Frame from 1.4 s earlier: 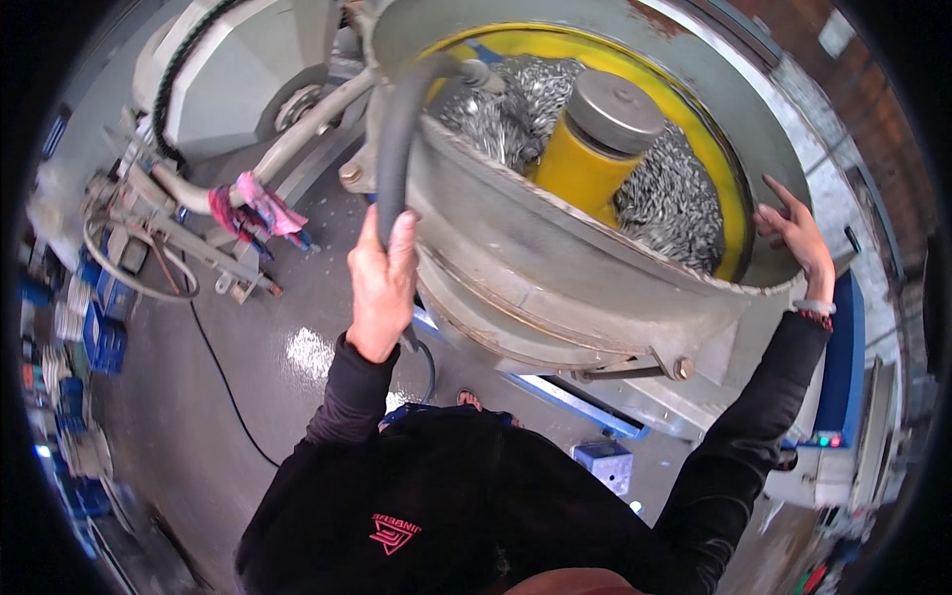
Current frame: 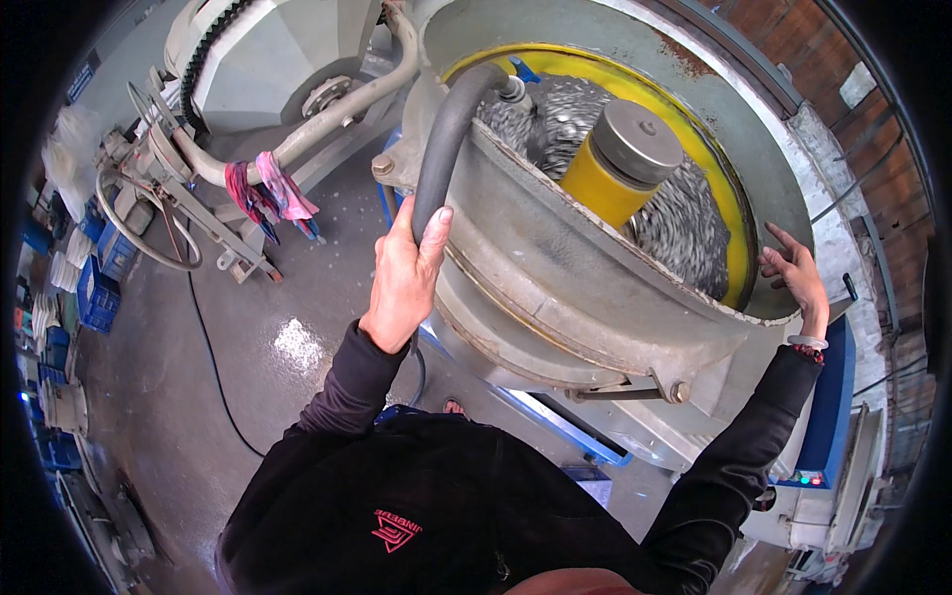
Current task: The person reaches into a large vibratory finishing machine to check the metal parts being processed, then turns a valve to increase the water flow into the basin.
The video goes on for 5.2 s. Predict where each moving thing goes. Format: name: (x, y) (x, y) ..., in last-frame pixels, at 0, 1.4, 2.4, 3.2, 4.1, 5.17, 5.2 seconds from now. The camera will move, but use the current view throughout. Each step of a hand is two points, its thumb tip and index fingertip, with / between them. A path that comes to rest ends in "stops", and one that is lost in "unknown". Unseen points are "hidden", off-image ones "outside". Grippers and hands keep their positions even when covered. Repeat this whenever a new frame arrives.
grey rubber hose with blue valve: (439, 156) (431, 148) (411, 141) (402, 139) (400, 188) (399, 93) (403, 90)
left hand: (445, 214)/(438, 214) (438, 210)/(438, 219) (418, 213)/(427, 219) (411, 192)/(423, 202) (433, 167)/(429, 174) (388, 176)/(405, 193) (390, 177)/(406, 192)
right hand: (765, 248)/(769, 223) (764, 250)/(768, 223) (764, 256)/(766, 230) (772, 253)/(774, 228) (792, 251)/(789, 234) (773, 256)/(775, 237) (773, 257)/(775, 238)

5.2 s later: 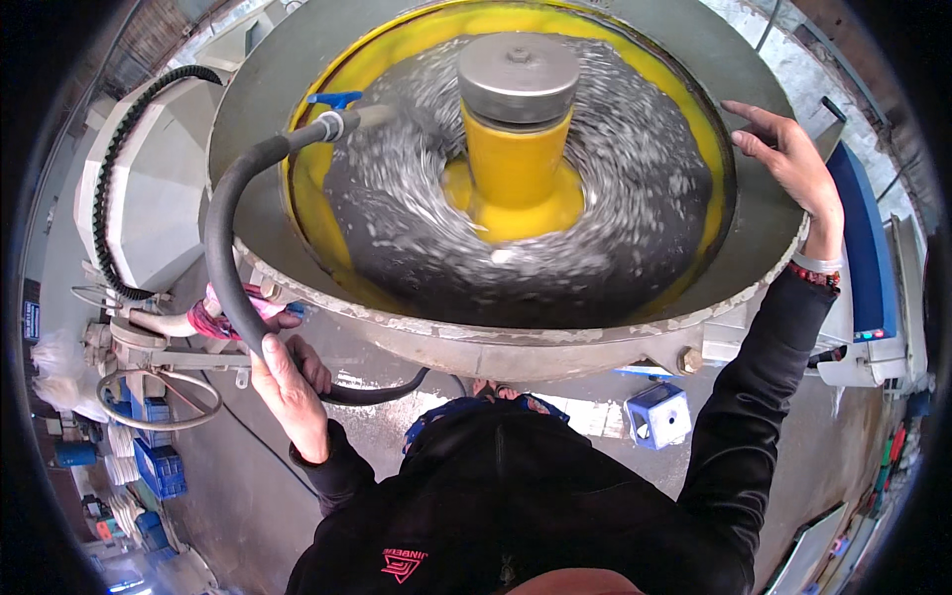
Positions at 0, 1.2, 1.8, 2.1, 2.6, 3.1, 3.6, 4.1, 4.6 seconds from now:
grey rubber hose with blue valve: (217, 245) (235, 280) (235, 281) (236, 282) (236, 284) (225, 271) (249, 296) (249, 264) (253, 270)
right hand: (736, 136)/(727, 107) (730, 132)/(721, 105) (730, 130)/(720, 101) (730, 130)/(722, 103) (730, 130)/(720, 100) (728, 130)/(718, 102) (679, 136)/(659, 81) (579, 131)/(560, 83) (564, 119)/(549, 78)

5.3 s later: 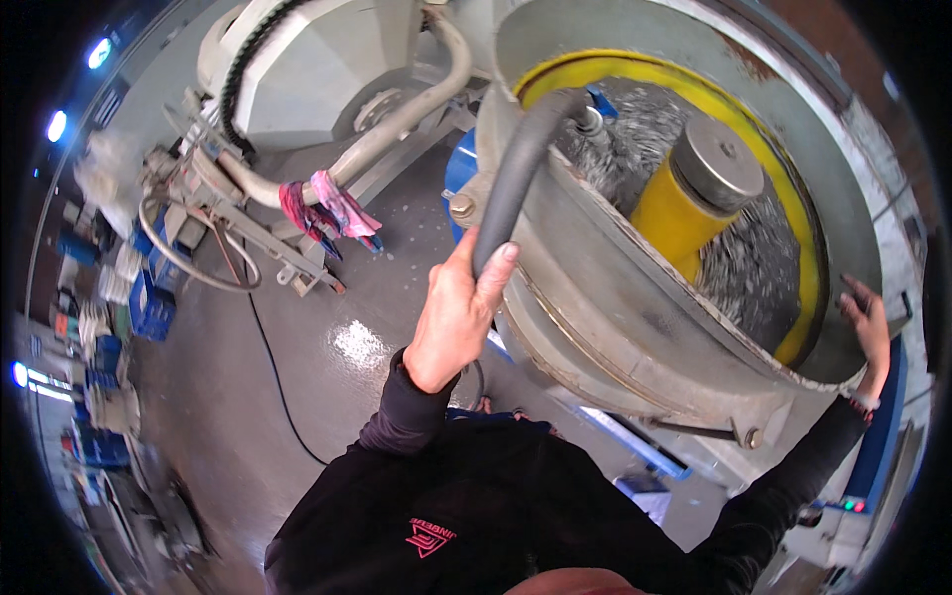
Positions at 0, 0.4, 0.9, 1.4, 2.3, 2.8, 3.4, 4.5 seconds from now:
grey rubber hose with blue valve: (513, 178) (498, 177) (478, 152) (481, 173) (486, 175) (487, 167) (475, 158) (486, 172)
left hand: (508, 251)/(492, 243) (493, 240)/(503, 252) (472, 240)/(485, 250) (484, 241)/(493, 253) (486, 236)/(496, 253) (482, 235)/(492, 251) (471, 237)/(485, 250) (490, 238)/(497, 253)

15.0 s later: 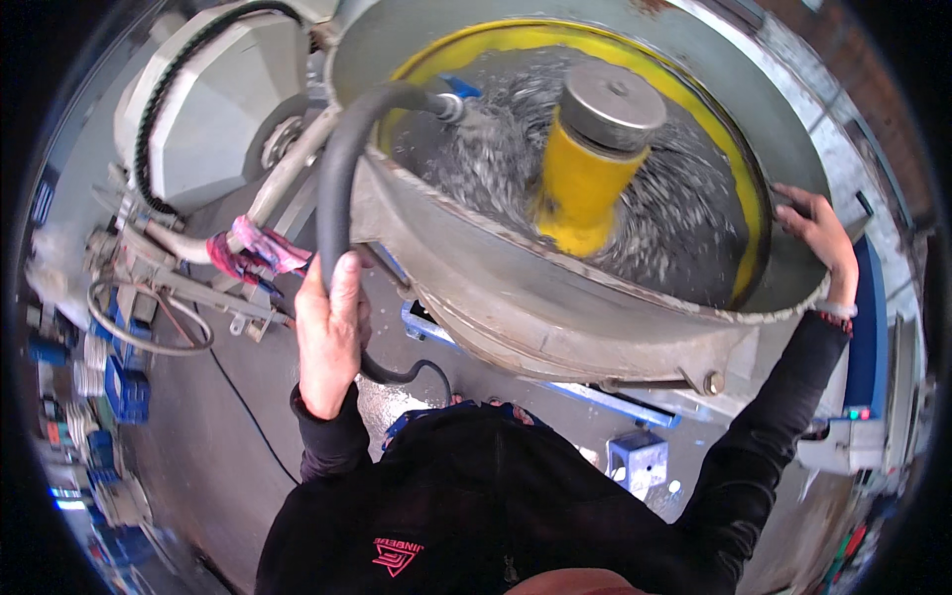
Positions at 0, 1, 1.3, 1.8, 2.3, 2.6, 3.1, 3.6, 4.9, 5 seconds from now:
grey rubber hose with blue valve: (333, 189) (337, 194) (348, 192) (328, 130) (359, 99) (337, 110) (333, 121) (320, 170) (339, 191) (334, 197)
left hand: (341, 254)/(363, 269) (348, 255)/(370, 267) (354, 253)/(373, 265) (322, 240)/(345, 260) (327, 221)/(352, 236) (308, 218)/(332, 237) (311, 222)/(329, 236) (320, 249)/(339, 269) (350, 256)/(363, 268) (341, 259)/(358, 271)
right hand: (780, 210)/(773, 186) (780, 206)/(774, 187) (790, 209)/(785, 190) (760, 203)/(756, 178) (758, 170)/(753, 167) (752, 171)/(743, 161) (763, 215)/(751, 194) (767, 213)/(759, 189) (779, 215)/(774, 196) (776, 214)/(772, 194)

